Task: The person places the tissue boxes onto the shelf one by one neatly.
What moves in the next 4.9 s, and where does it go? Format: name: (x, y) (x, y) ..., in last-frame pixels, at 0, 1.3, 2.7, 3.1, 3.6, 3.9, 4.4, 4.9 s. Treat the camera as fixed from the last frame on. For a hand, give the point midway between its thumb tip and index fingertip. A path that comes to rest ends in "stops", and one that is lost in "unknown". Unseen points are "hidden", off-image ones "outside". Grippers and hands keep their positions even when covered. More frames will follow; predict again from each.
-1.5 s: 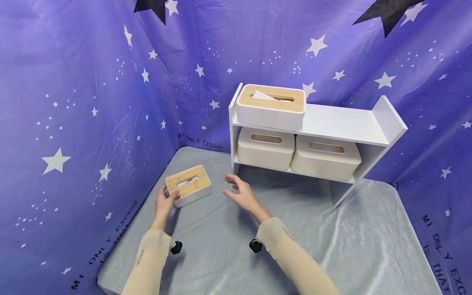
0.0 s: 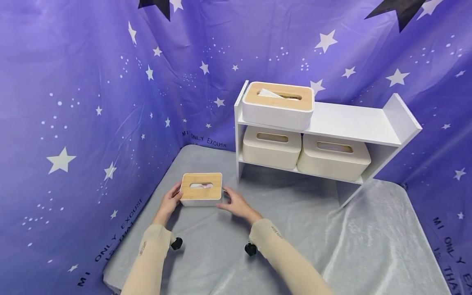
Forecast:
white tissue box with wooden lid: (201, 189) (220, 192) (237, 189) (242, 187) (250, 183) (257, 181) (268, 178) (286, 174)
left hand: (184, 187) (204, 196) (218, 194) (222, 191) (228, 187) (234, 185) (244, 182) (260, 176)
right hand: (223, 195) (243, 199) (262, 195) (269, 194) (279, 191) (287, 190) (302, 188) (324, 184)

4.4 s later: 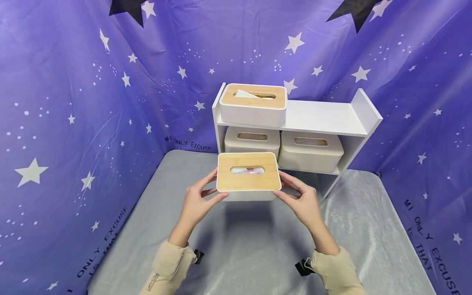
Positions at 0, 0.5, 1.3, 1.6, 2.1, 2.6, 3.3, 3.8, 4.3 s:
white tissue box with wooden lid: (249, 175) (264, 170) (293, 156) (302, 151) (319, 143) (328, 135) (330, 123) (329, 116) (328, 111)
left hand: (226, 181) (239, 174) (266, 158) (274, 153) (290, 143) (300, 133) (302, 126) (305, 126) (307, 123)
right hand: (280, 182) (300, 177) (333, 166) (343, 163) (362, 156) (370, 143) (371, 129) (370, 118) (366, 114)

